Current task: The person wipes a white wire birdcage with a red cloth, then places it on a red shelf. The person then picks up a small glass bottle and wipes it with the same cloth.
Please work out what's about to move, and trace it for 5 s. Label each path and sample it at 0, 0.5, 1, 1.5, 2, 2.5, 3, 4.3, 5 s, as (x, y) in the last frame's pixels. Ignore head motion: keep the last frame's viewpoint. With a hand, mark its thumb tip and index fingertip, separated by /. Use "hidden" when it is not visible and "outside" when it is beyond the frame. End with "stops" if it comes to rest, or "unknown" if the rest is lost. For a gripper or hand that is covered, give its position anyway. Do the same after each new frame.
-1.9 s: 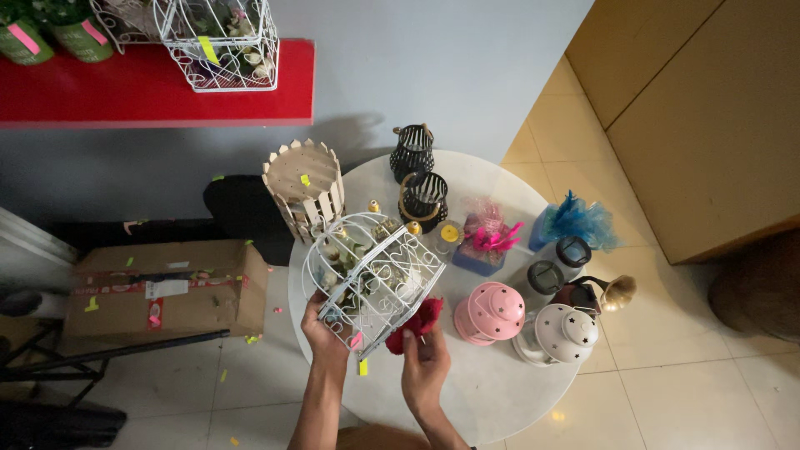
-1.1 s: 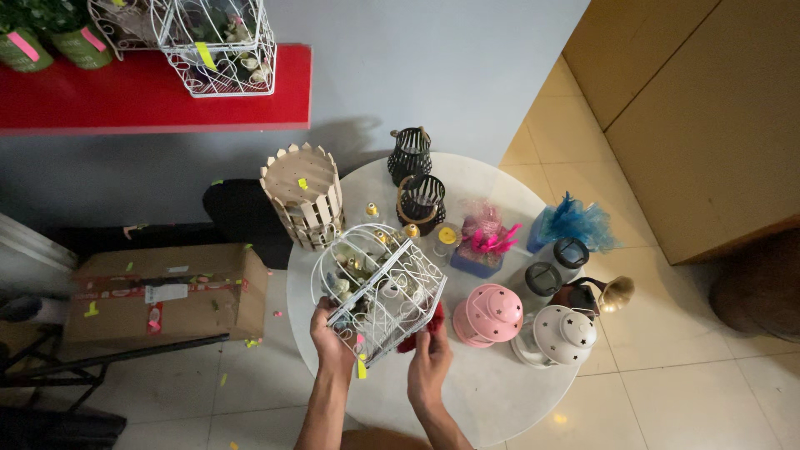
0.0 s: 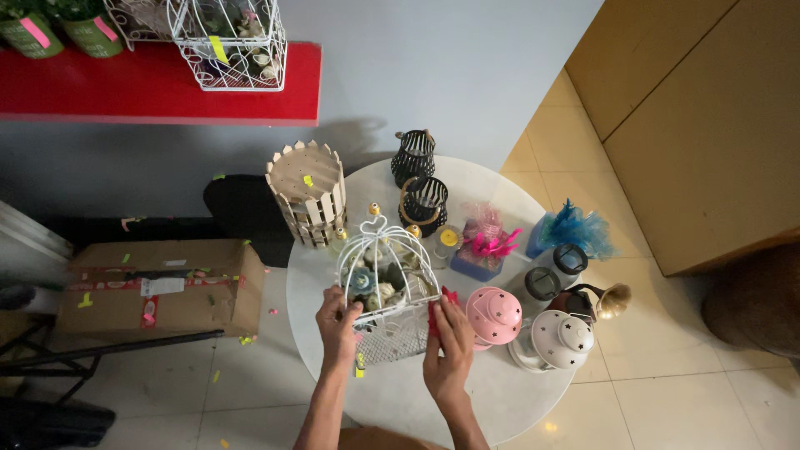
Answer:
white wire birdcage with blue and cream flowers: (389, 295) (405, 305) (414, 307) (409, 310) (396, 306) (375, 308) (346, 320) (282, 360) (289, 358)
red cloth: (442, 311) (438, 332) (414, 340) (413, 352) (423, 360) (445, 371) (436, 378) (408, 382) (408, 382)
left hand: (360, 307)/(344, 319) (384, 316)/(366, 325) (369, 312)/(380, 320) (388, 320)/(388, 329) (387, 321)/(367, 333) (358, 322)/(337, 340) (317, 339)/(297, 350) (249, 388)/(236, 402) (259, 381)/(245, 394)
right hand: (435, 328)/(437, 305) (421, 336)/(415, 321) (390, 348)/(381, 334) (393, 355)/(391, 331) (406, 370)/(400, 361) (429, 380)/(425, 368) (416, 381)/(415, 356) (354, 368)/(346, 354) (349, 374)/(343, 357)

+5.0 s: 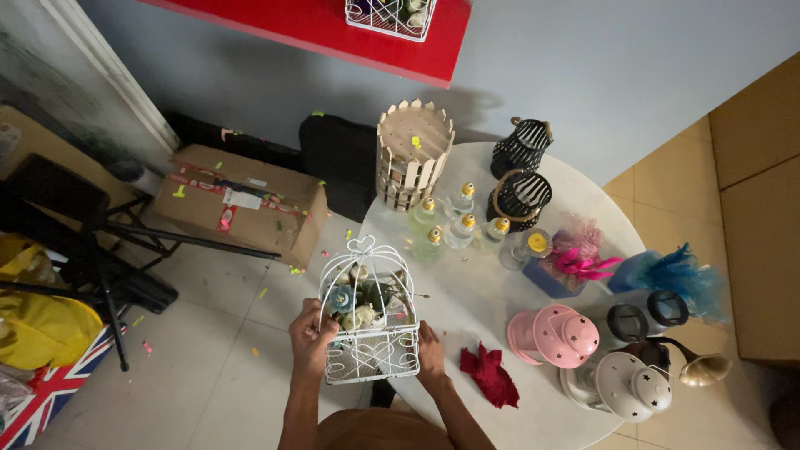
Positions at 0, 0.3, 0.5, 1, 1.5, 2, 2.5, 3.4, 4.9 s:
white wire birdcage with blue and cream flowers: (368, 315) (368, 313) (368, 313) (366, 312) (373, 312) (411, 314) (456, 319) (483, 319) (492, 325)
yellow sticky note: hidden hidden hidden hidden hidden (480, 322) (499, 340) (499, 362) (506, 361)
left hand: (337, 327)/(322, 335) (334, 326)/(320, 332) (335, 325)/(320, 332) (333, 324)/(318, 332) (340, 323)/(322, 331) (376, 320)/(356, 323) (423, 324)/(404, 323) (453, 327)/(435, 328) (461, 330)/(440, 332)
right hand: (406, 347)/(404, 330) (408, 343)/(406, 329) (406, 353)/(403, 342) (408, 354)/(406, 340) (407, 357)/(405, 346) (477, 329)/(492, 315) (504, 344)/(510, 347) (502, 353)/(509, 348) (512, 356)/(521, 349)

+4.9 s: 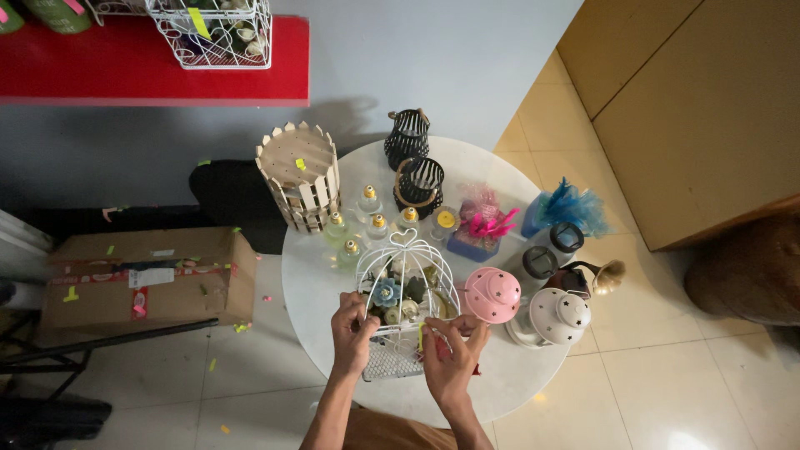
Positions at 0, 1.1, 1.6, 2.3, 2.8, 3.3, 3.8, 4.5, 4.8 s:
white wire birdcage with blue and cream flowers: (405, 306) (406, 305) (403, 304) (402, 305) (402, 306) (404, 306) (406, 306) (419, 306) (427, 312)
yellow sticky note: (421, 336) (421, 324) (420, 325) (420, 330) (419, 330) (421, 331) (424, 331) (439, 333) (444, 336)
left hand: (378, 321)/(358, 330) (376, 319)/(358, 327) (375, 316)/(359, 327) (372, 319)/(358, 327) (374, 317)/(358, 327) (376, 317)/(360, 326) (377, 317)/(363, 326) (393, 320)/(375, 328) (398, 327)/(380, 333)
right hand: (426, 330)/(431, 320) (423, 332)/(430, 322) (425, 331)/(426, 322) (426, 332)/(429, 324) (424, 328)/(427, 321) (424, 327)/(430, 320) (425, 329)/(431, 320) (447, 333)/(446, 324) (470, 334)/(480, 322)

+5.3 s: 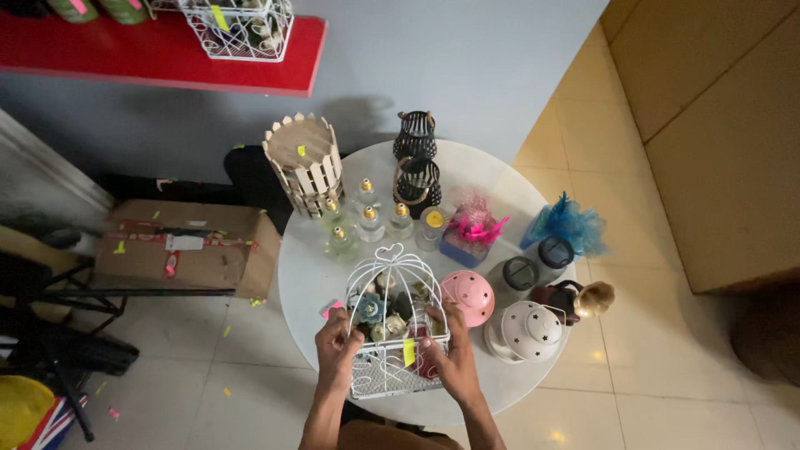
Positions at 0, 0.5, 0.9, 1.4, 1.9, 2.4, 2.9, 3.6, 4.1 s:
white wire birdcage with blue and cream flowers: (396, 325) (369, 324) (340, 289) (280, 229) (218, 174) (191, 140) (163, 101) (121, 86) (114, 37)
yellow sticky note: (409, 352) (382, 351) (350, 314) (278, 248) (210, 189) (177, 154) (144, 116) (98, 98) (89, 44)
left hand: (362, 336)/(341, 346) (334, 337)/(323, 347) (295, 312)/(279, 288) (232, 244)/(221, 219) (159, 178)/(151, 156) (134, 148)/(127, 124) (102, 103)/(90, 81) (63, 91)/(56, 75) (56, 35)/(51, 22)
right hand: (424, 343)/(430, 313) (397, 338)/(406, 332) (367, 300)/(374, 289) (294, 236)/(306, 230) (233, 182)/(248, 182) (191, 147)/(209, 146) (162, 116)/(177, 105) (110, 90)/(128, 75) (109, 40)/(121, 22)

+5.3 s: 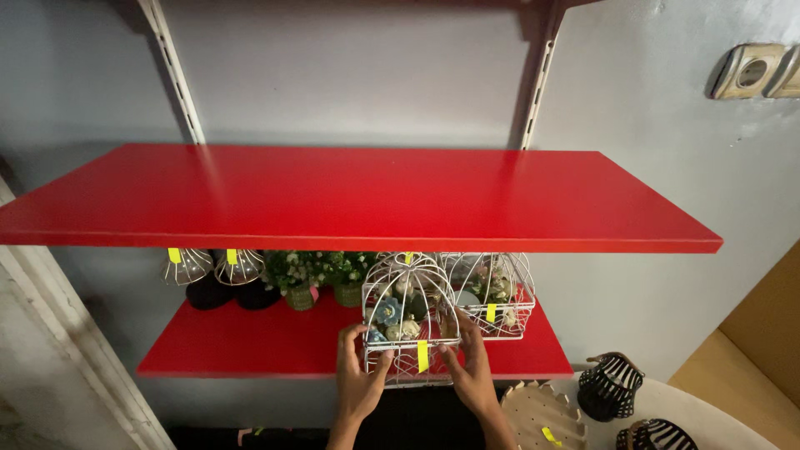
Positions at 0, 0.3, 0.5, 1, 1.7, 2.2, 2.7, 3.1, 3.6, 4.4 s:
white wire birdcage with blue and cream flowers: (411, 320) (409, 317) (410, 316) (411, 318) (413, 321) (455, 319) stops
yellow sticky note: (422, 356) (421, 352) (422, 353) (419, 349) (421, 350) (466, 358) stops
left hand: (390, 350)/(369, 327) (391, 348)/(370, 327) (390, 346)/(370, 324) (390, 344)/(371, 320) (389, 350)/(366, 318) (371, 430)/(368, 430) outside outside outside outside
right hand: (439, 346)/(452, 314) (443, 344)/(450, 318) (445, 345)/(451, 317) (441, 343)/(454, 318) (444, 347)/(459, 329) (459, 410)/(468, 406) outside outside outside outside

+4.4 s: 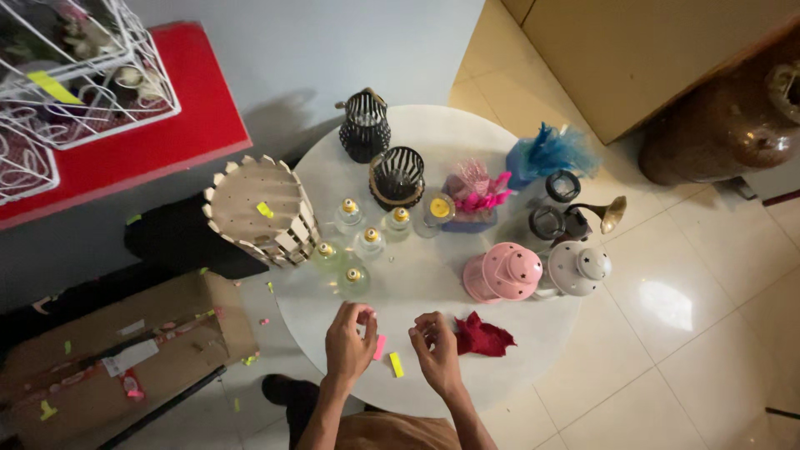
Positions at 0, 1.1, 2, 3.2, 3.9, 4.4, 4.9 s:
red cloth: (482, 336) (482, 336) (482, 336) (593, 305) (613, 297) (638, 315) (653, 316)
bulb-shaped glass bottle with gold cap: (354, 281) (418, 285) (461, 300) (557, 308) (568, 323) (565, 324) (572, 326)
left hand: (374, 314)/(370, 311) (418, 295)/(402, 269) (460, 311)/(437, 290) (512, 302)/(490, 283) (524, 304)/(504, 288) (518, 302)/(504, 292) (527, 304)/(515, 294)
right hand: (412, 329)/(418, 323) (460, 320)/(463, 315) (502, 320)/(504, 316) (550, 311)/(536, 305) (547, 303)/(531, 282) (566, 308)/(541, 299) (563, 319)/(556, 296)

